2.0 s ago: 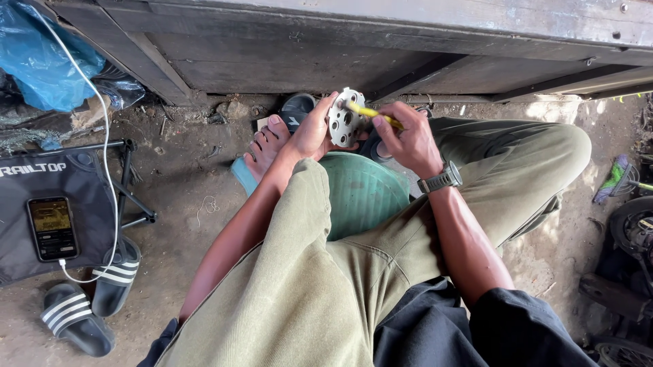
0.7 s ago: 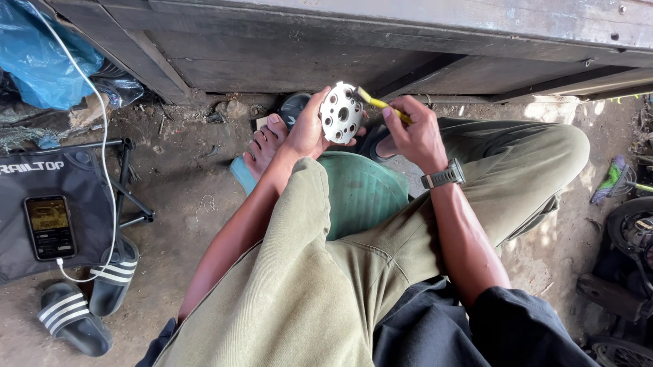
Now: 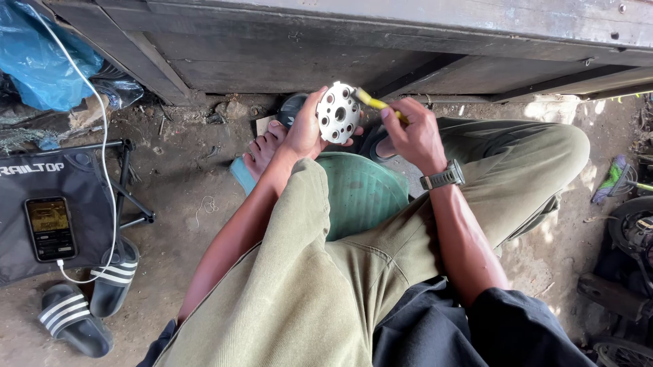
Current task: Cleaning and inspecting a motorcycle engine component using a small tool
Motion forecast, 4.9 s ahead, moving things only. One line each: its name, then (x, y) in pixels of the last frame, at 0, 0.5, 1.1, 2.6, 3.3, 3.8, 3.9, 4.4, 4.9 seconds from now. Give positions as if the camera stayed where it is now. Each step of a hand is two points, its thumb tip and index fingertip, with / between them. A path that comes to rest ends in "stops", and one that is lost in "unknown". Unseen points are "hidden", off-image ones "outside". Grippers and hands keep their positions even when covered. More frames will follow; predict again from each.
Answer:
small yellow wire brush: (380, 105) (383, 101) (368, 114) (361, 119) stops
left hand: (331, 83)/(356, 100) (327, 82)/(354, 99) (335, 83)/(360, 100) (334, 81)/(363, 88) stops
right hand: (386, 109)/(385, 113) (391, 107)/(389, 110) (376, 120)/(375, 119) (369, 126)/(371, 121) stops

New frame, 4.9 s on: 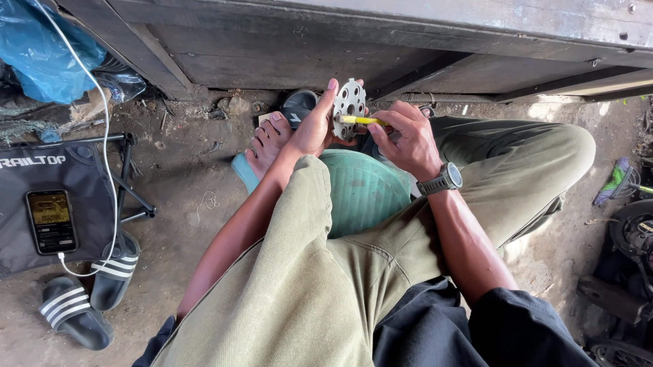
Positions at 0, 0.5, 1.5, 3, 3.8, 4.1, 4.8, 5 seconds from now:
left hand: (334, 80)/(363, 83) (336, 79)/(365, 84) (333, 78)/(363, 82) (321, 74)/(358, 77) (327, 77)/(360, 78) (327, 78)/(359, 79) (319, 73)/(357, 77) (320, 73)/(356, 77)

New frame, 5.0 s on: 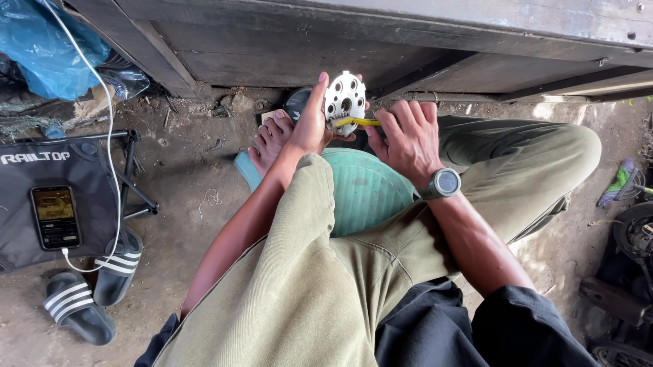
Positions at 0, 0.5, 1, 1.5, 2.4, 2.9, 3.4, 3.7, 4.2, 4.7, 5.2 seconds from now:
small yellow wire brush: (359, 122) (354, 124) (353, 124) (363, 124) (365, 128) (372, 119) (364, 133) (366, 128) (373, 119) (369, 125) (368, 122)
left hand: (324, 71)/(360, 75) (324, 69)/(360, 75) (327, 70)/(361, 73) (332, 67)/(370, 91) (345, 78)/(373, 94) (344, 77)/(371, 94) (339, 77)/(369, 93) (334, 79)/(366, 89) (323, 72)/(366, 81) stops
right hand: (368, 130)/(377, 117) (365, 131)/(376, 121) (367, 128)/(380, 118) (375, 130)/(383, 119) (366, 133)/(373, 120) (374, 125)/(381, 117) (364, 138)/(371, 132) (366, 133)/(373, 127) (375, 124)/(381, 120) (370, 131)/(377, 124) (371, 127)/(376, 123)

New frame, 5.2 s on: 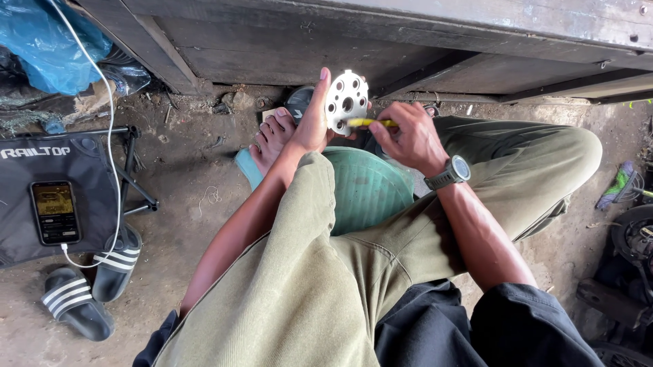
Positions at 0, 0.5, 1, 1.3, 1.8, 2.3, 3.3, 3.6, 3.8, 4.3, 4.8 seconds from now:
round perforated metal clutch plate: (347, 103) (347, 102) (352, 106) (368, 99) outside outside outside outside outside outside outside
small yellow wire brush: (369, 122) (375, 120) (380, 129) (394, 120) outside outside outside outside (549, 6) outside outside
left hand: (326, 68)/(366, 77) (326, 67)/(365, 74) (343, 64)/(351, 80) (347, 52)/(387, 64) outside outside outside outside outside unknown
right hand: (373, 127)/(377, 123) (378, 122)/(384, 123) (383, 132)/(390, 130) (407, 129)/(412, 126) outside outside outside outside (566, 21)/(549, 9) outside outside

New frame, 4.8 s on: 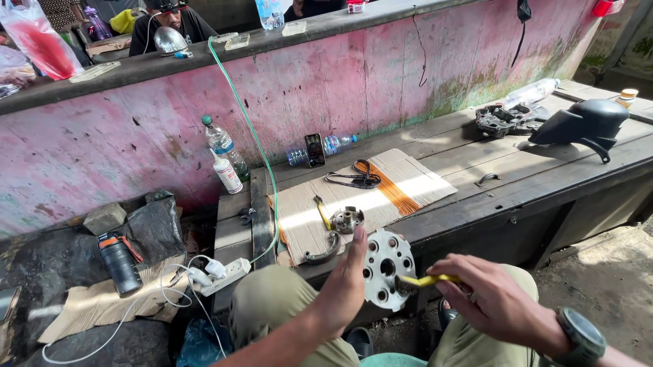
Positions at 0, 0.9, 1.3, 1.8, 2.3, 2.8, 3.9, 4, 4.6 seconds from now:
round perforated metal clutch plate: (388, 269) (406, 345) (414, 359) (428, 354) (434, 355) (433, 346) (432, 360) (426, 360) (428, 343)
small yellow wire brush: (426, 280) (439, 366) outside outside outside (479, 359) outside outside outside
left hand: (357, 231)/(365, 230) (372, 322)/(403, 314) (370, 338)/(414, 325) (396, 334)/(431, 320) (399, 332)/(435, 321) (400, 327)/(436, 319) (402, 350)/(431, 332) (398, 349)/(426, 331) (399, 326)/(430, 319)
right hand: (441, 284)/(430, 274) outside outside outside outside outside/(493, 360) outside outside outside

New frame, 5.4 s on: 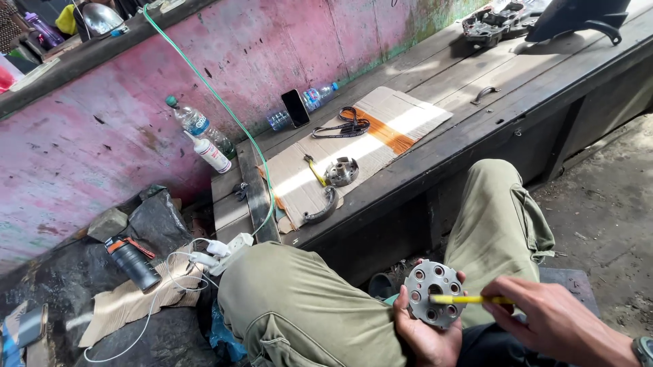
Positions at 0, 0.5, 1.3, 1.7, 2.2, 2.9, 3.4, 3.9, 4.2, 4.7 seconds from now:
round perforated metal clutch plate: (434, 294) (439, 280) (426, 281) (419, 274) (423, 276) (425, 289) stops
small yellow wire brush: (467, 300) (486, 293) (474, 288) (471, 288) (467, 282) (468, 282) (461, 295) (469, 276) (468, 279) (467, 290)
left hand: (404, 290)/(423, 262) (405, 267)/(433, 252) (391, 271)/(428, 253) (384, 267)/(419, 246) (390, 269)/(419, 249) (388, 283)/(422, 259) (389, 282)/(420, 260) (392, 284)/(426, 260) stops
right hand: (487, 310)/(492, 305) (504, 301)/(506, 296) (497, 300)/(493, 291) (496, 302)/(492, 293) (493, 297)/(485, 284) (492, 292)/(484, 284) (473, 297)/(476, 291) (475, 280)/(489, 271) (472, 283)/(488, 274) (469, 294)/(487, 284)

